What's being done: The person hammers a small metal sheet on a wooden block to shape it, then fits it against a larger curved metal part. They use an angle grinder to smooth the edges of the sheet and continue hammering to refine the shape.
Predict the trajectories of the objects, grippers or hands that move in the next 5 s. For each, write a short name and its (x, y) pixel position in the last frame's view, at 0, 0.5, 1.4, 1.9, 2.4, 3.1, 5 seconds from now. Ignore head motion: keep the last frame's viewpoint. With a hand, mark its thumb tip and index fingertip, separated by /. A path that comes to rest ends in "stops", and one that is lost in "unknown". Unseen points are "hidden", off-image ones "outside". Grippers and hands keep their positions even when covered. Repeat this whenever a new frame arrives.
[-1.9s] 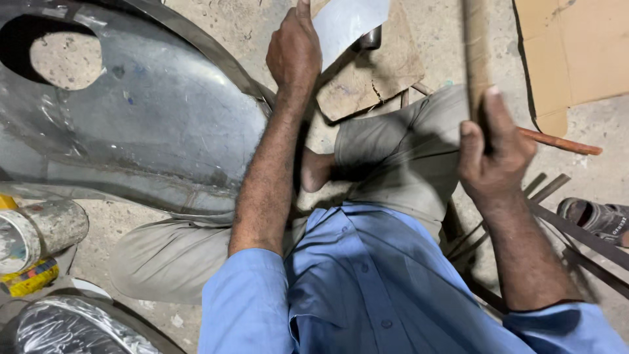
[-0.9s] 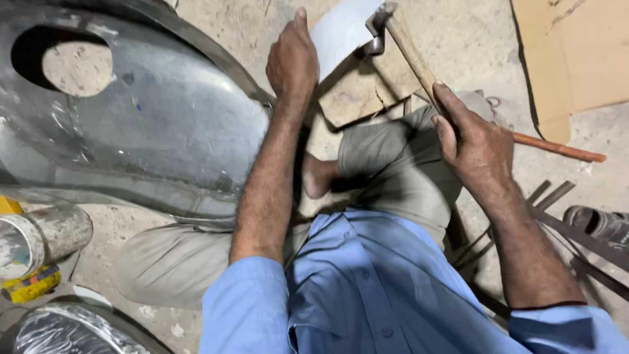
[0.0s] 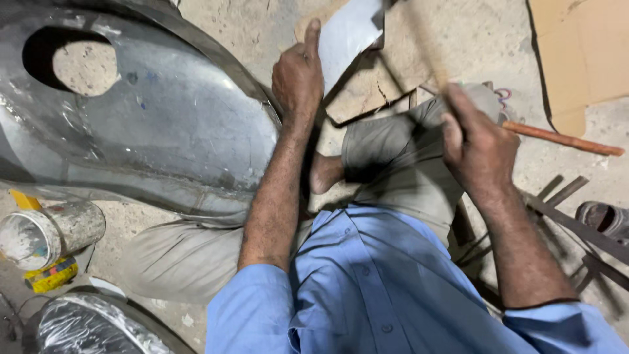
small curved metal sheet: (348, 34) (353, 35) (355, 30) (365, 22) (375, 26) (373, 30) (356, 41)
wooden-handled hammer: (430, 54) (468, 41) (480, 36) (441, 40) (460, 37) (434, 36) (465, 68)
left hand: (314, 30)/(311, 72) (315, 27)/(317, 70) (317, 12)/(315, 53) outside/(324, 30) outside/(335, 28) outside/(334, 38) outside/(327, 25)
right hand: (453, 115)/(467, 80) (467, 103)/(485, 72) (472, 96)/(492, 66) (463, 103)/(468, 69) (464, 97)/(473, 61) (450, 99)/(458, 65) (461, 119)/(464, 80)

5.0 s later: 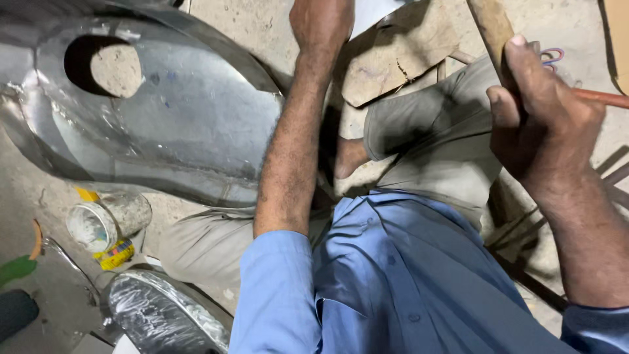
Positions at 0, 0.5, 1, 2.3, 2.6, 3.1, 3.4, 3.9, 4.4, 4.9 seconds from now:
small curved metal sheet: (371, 10) outside hidden (363, 0) outside outside outside outside (356, 111) (351, 120)
wooden-handled hammer: (494, 29) outside (453, 3) (456, 15) (480, 6) (477, 24) (453, 8) (424, 74) (410, 75) (407, 80)
right hand: (491, 92)/(493, 46) (501, 62)/(509, 23) (510, 62)/(522, 15) (504, 74)/(527, 33) (498, 85)/(525, 45) (486, 88)/(502, 54) (477, 83)/(485, 44) (432, 115)/(440, 85) (437, 50)/(414, 57) (379, 122)/(371, 116)

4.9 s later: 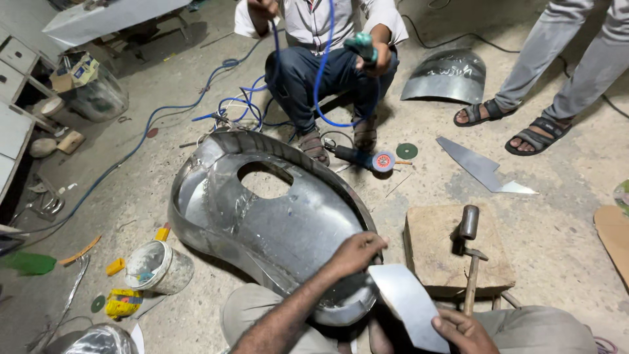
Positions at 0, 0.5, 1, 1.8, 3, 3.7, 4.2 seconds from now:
small curved metal sheet: (410, 305) (389, 271) (356, 258) (356, 248) (362, 273) stops
left hand: (387, 248)/(386, 255) (387, 275)/(388, 280) (355, 267)/(354, 268) (354, 251)/(349, 262) (366, 275)/(363, 269) (369, 281)/(365, 270) (368, 281)/(364, 271)
right hand: (435, 318)/(426, 312) (404, 303)/(401, 289) outside/(435, 346) outside/(433, 348) outside/(430, 348) stops

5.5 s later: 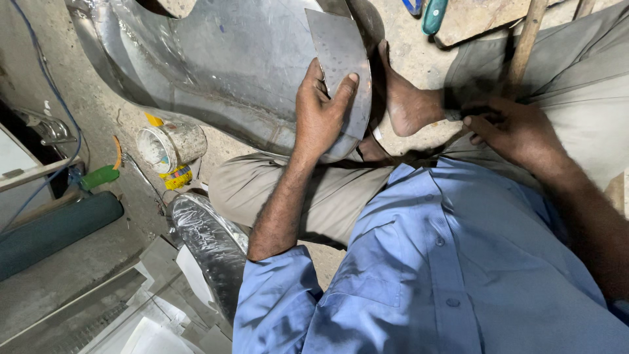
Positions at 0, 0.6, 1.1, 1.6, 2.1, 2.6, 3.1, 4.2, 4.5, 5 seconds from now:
right hand: (468, 122)/(471, 111) (468, 125)/(469, 115) (466, 126)/(464, 114) (466, 126)/(465, 113) (467, 127)/(463, 115) (468, 127)/(465, 113) (467, 128)/(466, 113) (417, 161)/(396, 127) (394, 162)/(373, 120) (392, 163)/(368, 120)

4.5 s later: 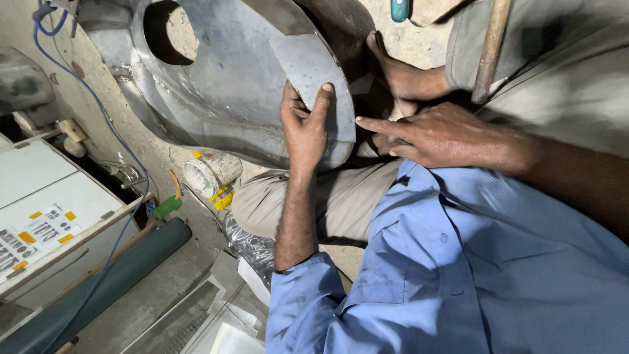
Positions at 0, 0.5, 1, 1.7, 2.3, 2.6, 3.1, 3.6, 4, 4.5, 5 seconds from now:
small curved metal sheet: (316, 79) (317, 79) (316, 79) (313, 80) (339, 68) (296, 83) (249, 80) (215, 130) (216, 129) (216, 137) (211, 142)
left hand: (326, 86)/(316, 73) (326, 87)/(315, 74) (325, 86)/(315, 74) (321, 88)/(311, 76) (302, 106)/(292, 91) (268, 79)/(285, 58) (210, 84)/(240, 86) (199, 111)/(216, 111) (200, 110)/(212, 106) (196, 121)/(209, 113) (189, 128)/(199, 119)
right hand: (393, 156)/(360, 119) (393, 157)/(357, 120) (392, 159)/(356, 121) (390, 149)/(367, 117) (359, 81)/(352, 80) (312, 95)/(312, 82) outside outside outside outside outside

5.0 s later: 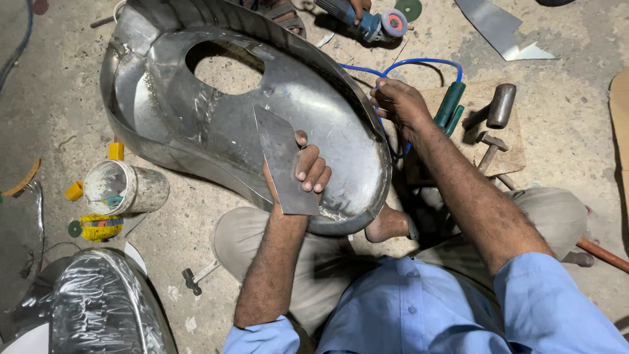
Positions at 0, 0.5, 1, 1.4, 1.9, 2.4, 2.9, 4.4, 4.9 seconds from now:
small curved metal sheet: (286, 162) (278, 163) (274, 155) (300, 138) (430, 152) (483, 223) (503, 259) (494, 121) (498, 121)
blue angle grinder: (362, 20) (362, 20) outside (553, 80) (581, 238) (603, 216) (568, 195) (532, 197) (539, 194)
left hand: (272, 140)/(303, 141) (260, 140)/(292, 139) (259, 134)/(287, 133) (280, 120)/(307, 130) (425, 134)/(432, 126) (493, 203)/(498, 214) (516, 246)/(518, 241) (503, 104)/(486, 86) (508, 104)/(490, 85)
right hand: (382, 84)/(377, 85) (380, 45)/(404, 37) outside (588, 74)/(598, 32) outside/(582, 228) outside/(605, 203) (620, 206)/(565, 189) (566, 182)/(528, 182) (570, 178)/(535, 180)

